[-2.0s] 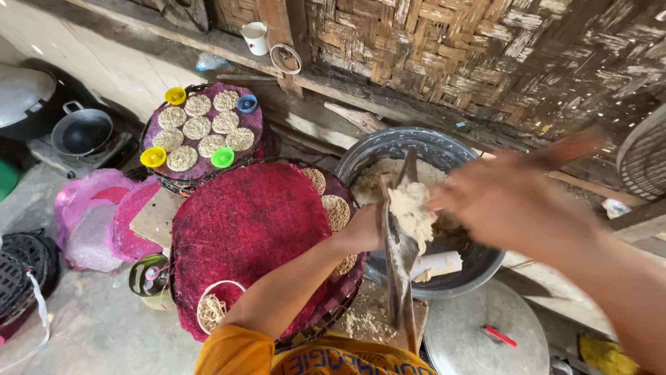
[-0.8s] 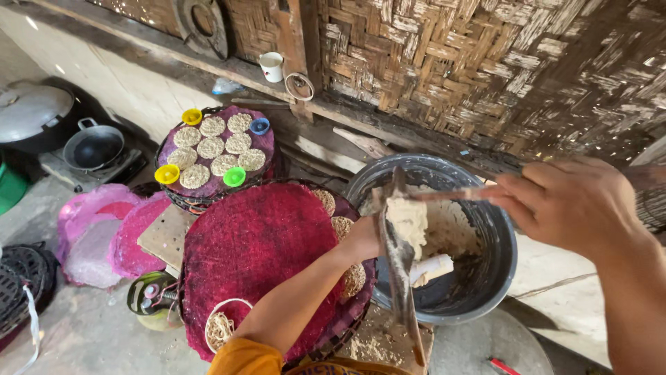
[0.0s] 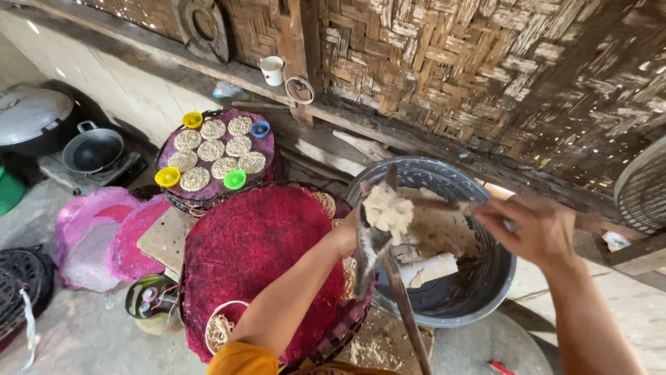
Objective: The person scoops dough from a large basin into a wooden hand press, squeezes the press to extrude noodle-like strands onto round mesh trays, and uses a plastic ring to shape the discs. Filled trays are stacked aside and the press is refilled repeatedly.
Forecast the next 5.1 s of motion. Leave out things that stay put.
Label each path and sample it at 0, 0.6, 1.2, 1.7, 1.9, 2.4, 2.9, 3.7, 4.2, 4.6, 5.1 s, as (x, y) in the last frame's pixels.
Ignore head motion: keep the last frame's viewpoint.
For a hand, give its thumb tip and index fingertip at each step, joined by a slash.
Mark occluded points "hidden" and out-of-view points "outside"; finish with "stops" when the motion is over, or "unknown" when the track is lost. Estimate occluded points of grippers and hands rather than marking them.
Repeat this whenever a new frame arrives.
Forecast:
wooden press half with metal cylinder: (375, 227) (398, 240) (369, 224) (397, 241) (384, 233) (385, 231) (390, 229) (402, 212) (417, 216) (389, 203) (351, 182)
wooden press half with white plunger: (396, 279) (400, 290) (390, 277) (398, 292) (389, 286) (392, 286) (393, 281) (410, 257) (417, 270) (401, 257) (394, 250)
long wooden spatula: (484, 210) (483, 206) (481, 213) (482, 210) (490, 211) (496, 208) (494, 220) (466, 246) (473, 244) (478, 246) (481, 236)
lump of pale dough: (388, 210) (406, 225) (378, 206) (403, 226) (392, 217) (390, 217) (395, 216) (408, 203) (424, 198) (450, 211) (449, 203)
left hand: (389, 211)/(399, 203) (393, 241)/(393, 229) (381, 216)/(390, 210) (392, 246)/(393, 235) (386, 237)/(388, 231) (392, 235)/(395, 218) (398, 233)/(400, 213) (407, 207)/(412, 193) (413, 223)/(408, 209) (396, 205)/(401, 193) (364, 187)/(381, 181)
right hand: (481, 217)/(490, 205) (434, 223)/(444, 212) (480, 219)/(491, 205) (439, 230)/(439, 222) (465, 219)/(471, 210) (478, 220)/(488, 209) (472, 222)/(473, 213) (457, 242)/(466, 236) (463, 234)/(474, 225) (480, 257)/(485, 247) (480, 242)/(483, 232)

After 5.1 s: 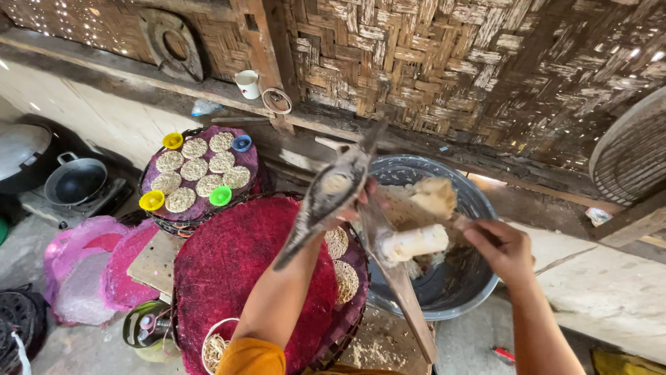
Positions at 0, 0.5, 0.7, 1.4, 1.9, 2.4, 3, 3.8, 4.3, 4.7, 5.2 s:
wooden press half with metal cylinder: (334, 187) (314, 167) (327, 170) (245, 181) (250, 305) (248, 310) (234, 328) (267, 314) (284, 337) (279, 327) (270, 289)
wooden press half with white plunger: (384, 250) (375, 214) (377, 216) (332, 228) (343, 263) (277, 313) (324, 304) (297, 307) (311, 333) (306, 326) (298, 287)
long wooden spatula: (468, 226) (453, 252) (460, 248) (452, 270) (446, 286) stops
lump of pale dough: (434, 197) (414, 226) (413, 218) hidden hidden hidden hidden hidden hidden hidden hidden
left hand: (347, 190)/(364, 183) (340, 182)/(342, 161) (352, 165)/(354, 156) (260, 173)/(273, 145) (268, 318)/(269, 281) (257, 326)/(250, 299) (146, 304)/(191, 215) (188, 226)/(207, 218) (218, 241)/(237, 236) (209, 235)/(229, 234) (250, 313)/(265, 258)
right hand: (468, 232)/(470, 222) (454, 255)/(459, 244) (457, 252)/(464, 242) (422, 263)/(413, 243) (339, 311)/(343, 241) (296, 359)/(268, 316) outside/(317, 336) (345, 358)/(344, 331) outside outside outside/(310, 308)

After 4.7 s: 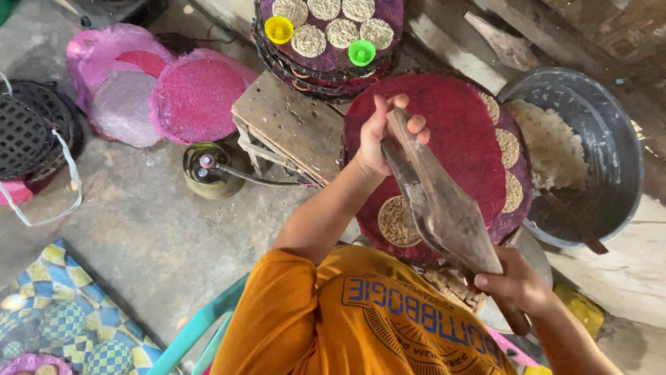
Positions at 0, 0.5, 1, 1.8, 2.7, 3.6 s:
wooden press half with metal cylinder: (421, 214) (447, 180) (347, 208) (339, 199) (353, 165) (407, 174)
wooden press half with white plunger: (456, 221) (488, 188) (309, 186) (299, 180) (382, 154) (431, 157)
white plastic shaping ring: (402, 221) (402, 221) (393, 220) (394, 202) hidden (382, 173)
left hand: (373, 100)/(400, 107) (430, 197)/(448, 147) (338, 172)/(331, 138) (326, 166)/(315, 136) (366, 177)/(360, 141) (322, 53)/(358, 38)
right hand: (481, 282)/(468, 270) (486, 267)/(476, 208) (418, 212)/(426, 214) (420, 196)/(426, 196) (431, 197)/(395, 188) (469, 178)/(449, 202)

